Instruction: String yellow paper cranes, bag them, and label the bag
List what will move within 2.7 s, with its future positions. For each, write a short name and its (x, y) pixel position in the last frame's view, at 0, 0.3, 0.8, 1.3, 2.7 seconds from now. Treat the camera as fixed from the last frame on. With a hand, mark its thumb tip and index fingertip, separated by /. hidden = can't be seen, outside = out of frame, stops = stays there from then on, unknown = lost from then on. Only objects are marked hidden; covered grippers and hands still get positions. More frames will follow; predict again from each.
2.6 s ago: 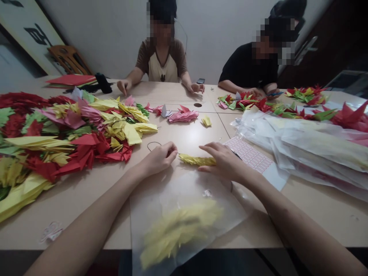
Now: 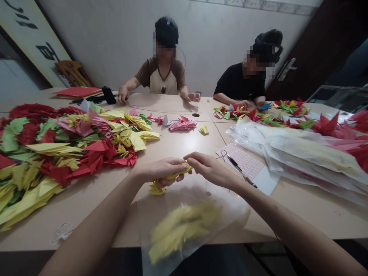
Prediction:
string of yellow paper cranes: (170, 178) (175, 175) (212, 175) (236, 184) (215, 191)
left hand: (192, 167)/(189, 174) (186, 150)/(187, 159) (200, 181)/(196, 168) (202, 209)/(204, 191) (211, 179)/(210, 181)
right hand: (186, 160)/(183, 164) (193, 166)/(192, 170) (230, 168)/(229, 172) (261, 179)/(258, 182) (238, 186)/(235, 189)

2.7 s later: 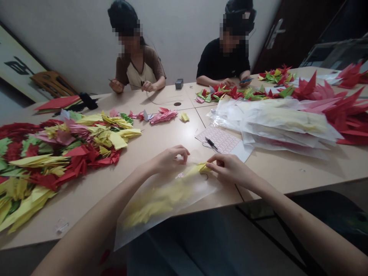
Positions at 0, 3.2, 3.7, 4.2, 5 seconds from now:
frosted plastic bag with yellow cranes: (167, 195) (163, 195) (166, 194) (170, 194) (173, 191)
left hand: (185, 163)/(184, 164) (142, 198)/(144, 183) (156, 204)/(153, 183) (159, 203)/(162, 178) (175, 207)/(173, 178)

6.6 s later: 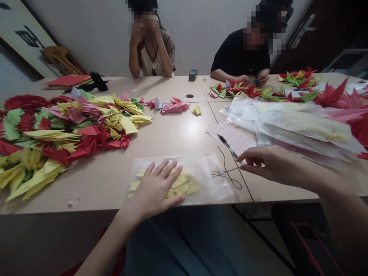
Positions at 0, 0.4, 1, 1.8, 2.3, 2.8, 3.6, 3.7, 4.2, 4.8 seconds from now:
frosted plastic bag with yellow cranes: (182, 182) (182, 181) (181, 180) (174, 183) (174, 182) (174, 182) (172, 183) (172, 182) (178, 183) (181, 184)

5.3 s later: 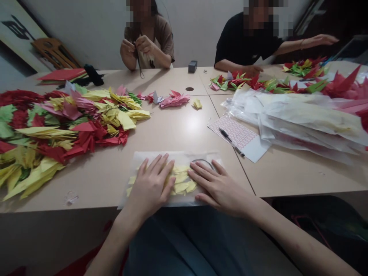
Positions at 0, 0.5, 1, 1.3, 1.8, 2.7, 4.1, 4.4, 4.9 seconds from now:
frosted plastic bag with yellow cranes: (177, 179) (178, 178) (181, 178) (177, 176) (175, 174) (182, 173) (187, 163) (194, 161) (185, 163)
left hand: (173, 178)/(174, 162) (167, 182)/(168, 165) (176, 181)/(182, 163) (199, 183)/(202, 168) (195, 186)/(204, 172) (185, 235)/(180, 204) (168, 182)/(174, 181) (177, 176)/(175, 163) (166, 172)/(164, 154)
right hand: (195, 194)/(187, 172) (215, 181)/(213, 166) (218, 182)/(210, 175) (239, 181)/(244, 194) (224, 190)/(220, 190) (214, 194)/(212, 196) (207, 186)/(198, 181) (195, 203)/(189, 187) (246, 155)/(241, 151)

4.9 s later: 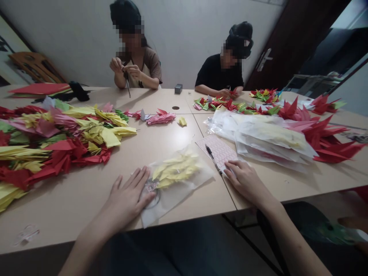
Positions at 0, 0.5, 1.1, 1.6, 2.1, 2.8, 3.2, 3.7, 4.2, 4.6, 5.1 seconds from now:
sheet of red-bordered labels: (223, 156) (227, 173) (233, 182) (242, 188) (246, 190) (252, 197) (253, 199) (255, 204) (251, 184) stops
small red-bordered label sticker: hidden hidden hidden hidden hidden hidden (238, 202) (240, 195) (235, 195) (217, 198) (217, 182)
left hand: (152, 191)/(150, 172) (166, 207)/(175, 194) (254, 210)/(258, 213) (248, 208)/(247, 201) unknown
right hand: (226, 169)/(223, 165) (241, 184)/(234, 179) (253, 207)/(248, 201) (259, 201)/(260, 204) (234, 198)/(230, 189) (241, 204)/(240, 206) (242, 201)/(243, 208) (242, 191)/(242, 196) (239, 193)/(235, 192) (233, 201)/(228, 197) (220, 188)/(219, 185)

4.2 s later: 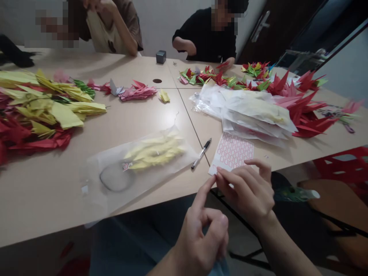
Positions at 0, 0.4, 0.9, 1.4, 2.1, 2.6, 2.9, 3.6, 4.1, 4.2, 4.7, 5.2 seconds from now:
frosted plastic bag with yellow cranes: (137, 165) (137, 165) (137, 165) (145, 168) (161, 173) (159, 176) (156, 176) (165, 170) stops
small red-bordered label sticker: (215, 176) (196, 181) (195, 164) (97, 162) (132, 158) (126, 169) (125, 170) (147, 152) stops
left hand: (224, 212)/(210, 177) (195, 210)/(197, 184) (127, 233)/(130, 206) (95, 206)/(85, 192) (127, 212)/(133, 192) (95, 247)/(105, 247) (97, 227)/(111, 220) (128, 204)/(134, 186) (136, 207)/(138, 186) (138, 207)/(140, 185) (129, 205)/(135, 181) (136, 201)/(142, 185)
right hand: (219, 174)/(215, 173) (211, 184)/(206, 179) (198, 171)/(197, 168) (111, 191)/(87, 160) (136, 199)/(122, 166) (136, 202)/(115, 175) (137, 204)/(115, 177) (149, 189)/(142, 158) (149, 190)/(142, 158) (149, 190)/(141, 159) (148, 191)/(141, 159) (146, 195)/(141, 159)

